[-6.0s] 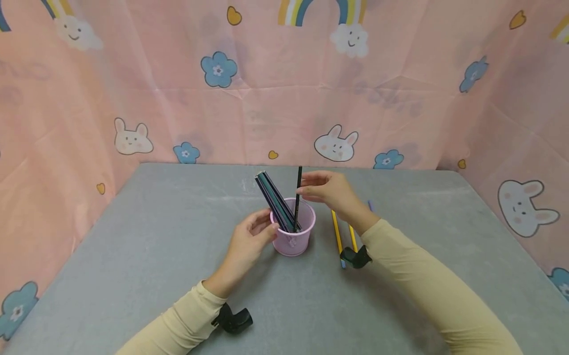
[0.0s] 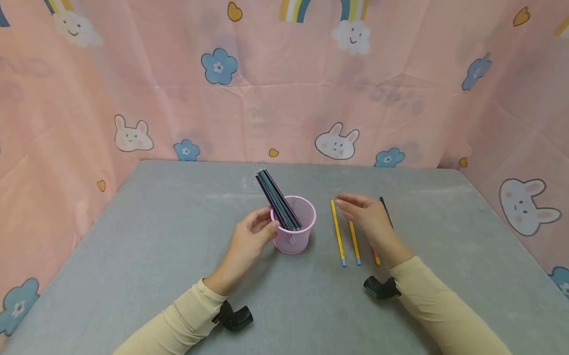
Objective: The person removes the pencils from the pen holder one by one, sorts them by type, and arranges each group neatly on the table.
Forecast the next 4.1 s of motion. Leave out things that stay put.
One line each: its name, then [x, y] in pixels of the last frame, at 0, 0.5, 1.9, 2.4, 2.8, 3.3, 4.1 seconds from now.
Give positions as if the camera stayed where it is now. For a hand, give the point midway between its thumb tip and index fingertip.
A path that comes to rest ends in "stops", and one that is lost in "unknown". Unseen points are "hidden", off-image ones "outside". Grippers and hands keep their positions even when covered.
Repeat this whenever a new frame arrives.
navy and silver striped pencil: [273, 202] [273, 202] [273, 202] [273, 203] [274, 203] [264, 195] [243, 179]
left hand: [284, 216] [284, 216] [277, 199] [277, 194] [278, 193] [264, 179] [241, 160]
right hand: [344, 198] [323, 205] [318, 209] stops

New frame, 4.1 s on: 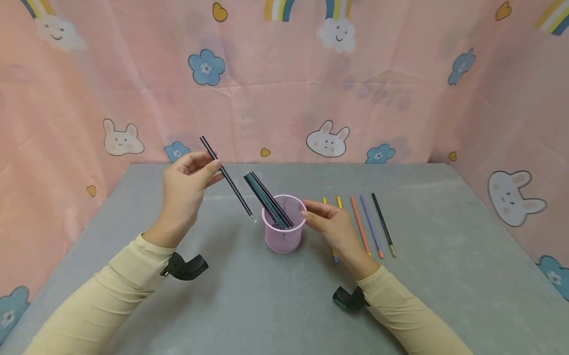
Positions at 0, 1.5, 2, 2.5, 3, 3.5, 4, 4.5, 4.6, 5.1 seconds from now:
navy and silver striped pencil: [228, 179] [235, 227] stops
navy pencil with silver end: hidden hidden hidden hidden [265, 204] [265, 204] [264, 204] [259, 199] [258, 197] [248, 189]
left hand: [229, 160] [249, 206] [248, 209] [250, 194] [254, 190] [263, 193] [267, 192] [259, 185] [257, 183] [245, 173]

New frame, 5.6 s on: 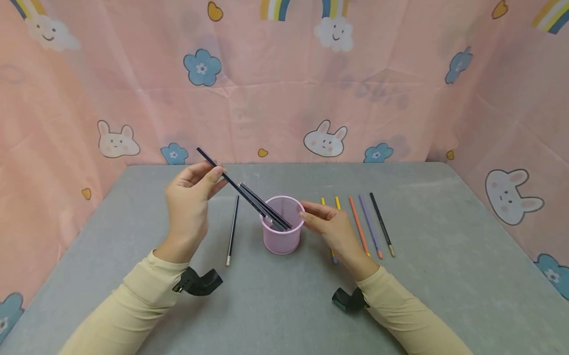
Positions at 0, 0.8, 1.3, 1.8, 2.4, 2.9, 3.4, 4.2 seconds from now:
navy pencil with silver end: [235, 185] [217, 187] [218, 198] [220, 215] [220, 225] [220, 229] stops
left hand: [227, 166] [217, 162] [229, 172] [233, 189] [236, 202] [236, 207] [235, 208] [251, 202]

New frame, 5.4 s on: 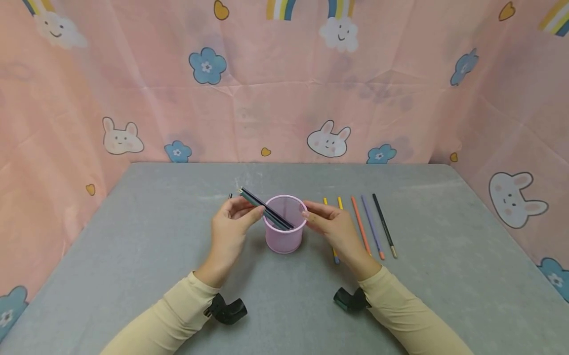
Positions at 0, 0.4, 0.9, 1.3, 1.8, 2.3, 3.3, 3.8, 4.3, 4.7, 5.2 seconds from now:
teal striped pencil: [265, 212] [265, 208] [260, 204] [249, 195] [237, 184] [220, 178] [215, 207] [204, 219] [201, 221] [201, 225] [202, 227]
left hand: [267, 203] [268, 199] [261, 192] [247, 181] [236, 169] [220, 164] [230, 183] [227, 192] [223, 197] [223, 204] [225, 206]

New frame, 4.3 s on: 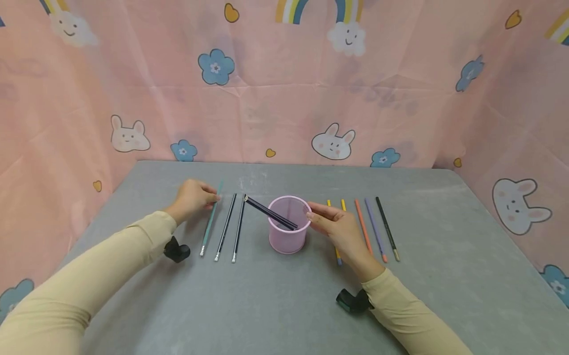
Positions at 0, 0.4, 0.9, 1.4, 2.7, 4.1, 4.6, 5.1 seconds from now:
dark and silver striped pencil: [270, 215] [270, 215] [270, 215] [270, 215] [271, 214] [240, 191] [234, 186] [230, 200]
left hand: [228, 197] [228, 203] [230, 206] [230, 196] [269, 210] [235, 175] [228, 170] [231, 176]

